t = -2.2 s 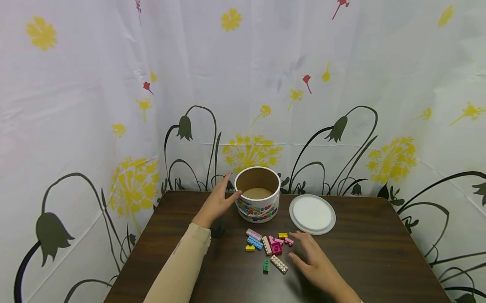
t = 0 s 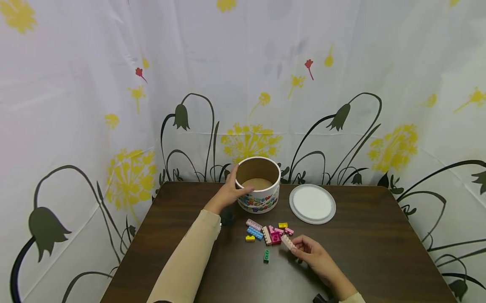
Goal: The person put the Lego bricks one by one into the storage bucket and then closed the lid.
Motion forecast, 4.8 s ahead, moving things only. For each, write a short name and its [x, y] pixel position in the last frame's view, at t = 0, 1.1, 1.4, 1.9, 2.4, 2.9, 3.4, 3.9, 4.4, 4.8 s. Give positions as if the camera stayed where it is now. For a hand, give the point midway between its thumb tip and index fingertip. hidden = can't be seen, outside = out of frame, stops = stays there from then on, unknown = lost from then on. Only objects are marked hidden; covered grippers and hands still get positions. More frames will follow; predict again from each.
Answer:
long cream Lego brick: [289, 242] [289, 194] [282, 169] [269, 161] [258, 170] hidden hidden hidden hidden hidden
right hand: [280, 246] [280, 197] [274, 174] [260, 164] [249, 172] [249, 172] [248, 173] [251, 172] [263, 184] [264, 209]

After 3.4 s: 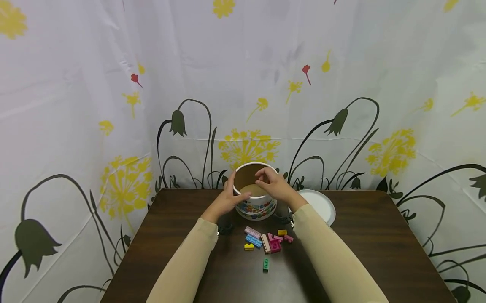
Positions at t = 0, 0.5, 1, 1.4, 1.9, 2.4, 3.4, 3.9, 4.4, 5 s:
green Lego brick: [266, 265] [266, 265] [266, 265] [266, 265] [266, 265] [266, 265] [269, 263] [273, 259] [275, 235] [273, 169]
right hand: [246, 179] [249, 177] [262, 189] [263, 215] [261, 253] [257, 263] [258, 261] [259, 258] [263, 233] [263, 169]

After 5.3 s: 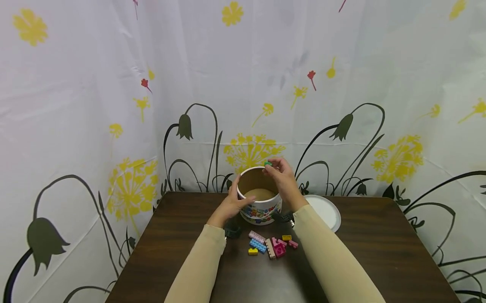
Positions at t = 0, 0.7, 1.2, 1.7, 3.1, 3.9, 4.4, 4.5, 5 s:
green Lego brick: [268, 164] [263, 171] [262, 198] stops
right hand: [257, 165] [252, 170] [251, 172] [252, 171] [274, 204] [283, 237] [283, 240] stops

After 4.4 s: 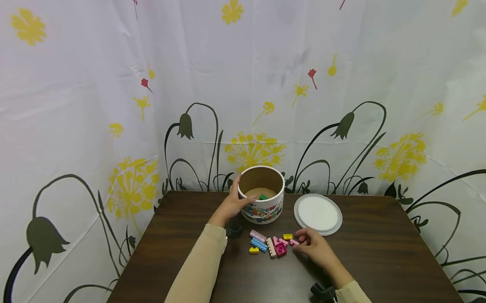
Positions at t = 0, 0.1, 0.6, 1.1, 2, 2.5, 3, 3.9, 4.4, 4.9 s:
small pink Lego brick: [294, 242] [294, 242] [294, 242] [294, 241] [298, 237] [297, 206] [277, 175] [263, 165] [262, 169] hidden
right hand: [284, 239] [285, 240] [284, 241] [285, 240] [287, 235] [285, 204] [267, 174] [252, 165] stops

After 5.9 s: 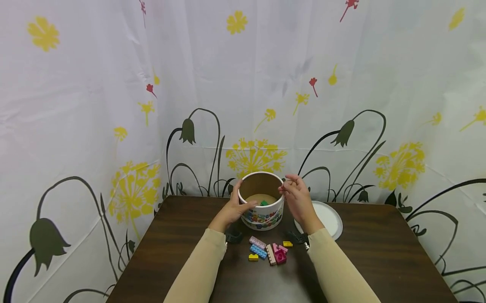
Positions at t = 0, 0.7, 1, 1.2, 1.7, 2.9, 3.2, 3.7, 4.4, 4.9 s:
small yellow Lego brick: [288, 244] [288, 244] [288, 244] [288, 244] [287, 244] [292, 237] [296, 223] [287, 177] [263, 168] [265, 170]
right hand: [275, 180] [282, 224] [281, 236] [281, 237] [277, 243] [281, 236] [284, 224] [274, 179] [254, 169] [252, 171]

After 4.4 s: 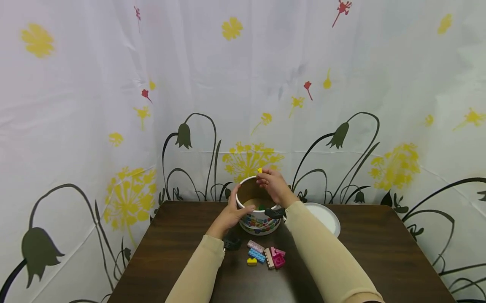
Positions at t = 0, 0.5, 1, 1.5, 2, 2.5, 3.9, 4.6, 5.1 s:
right hand: [251, 172] [249, 174] [247, 174] [244, 175] [253, 180] [264, 200] [270, 259] stops

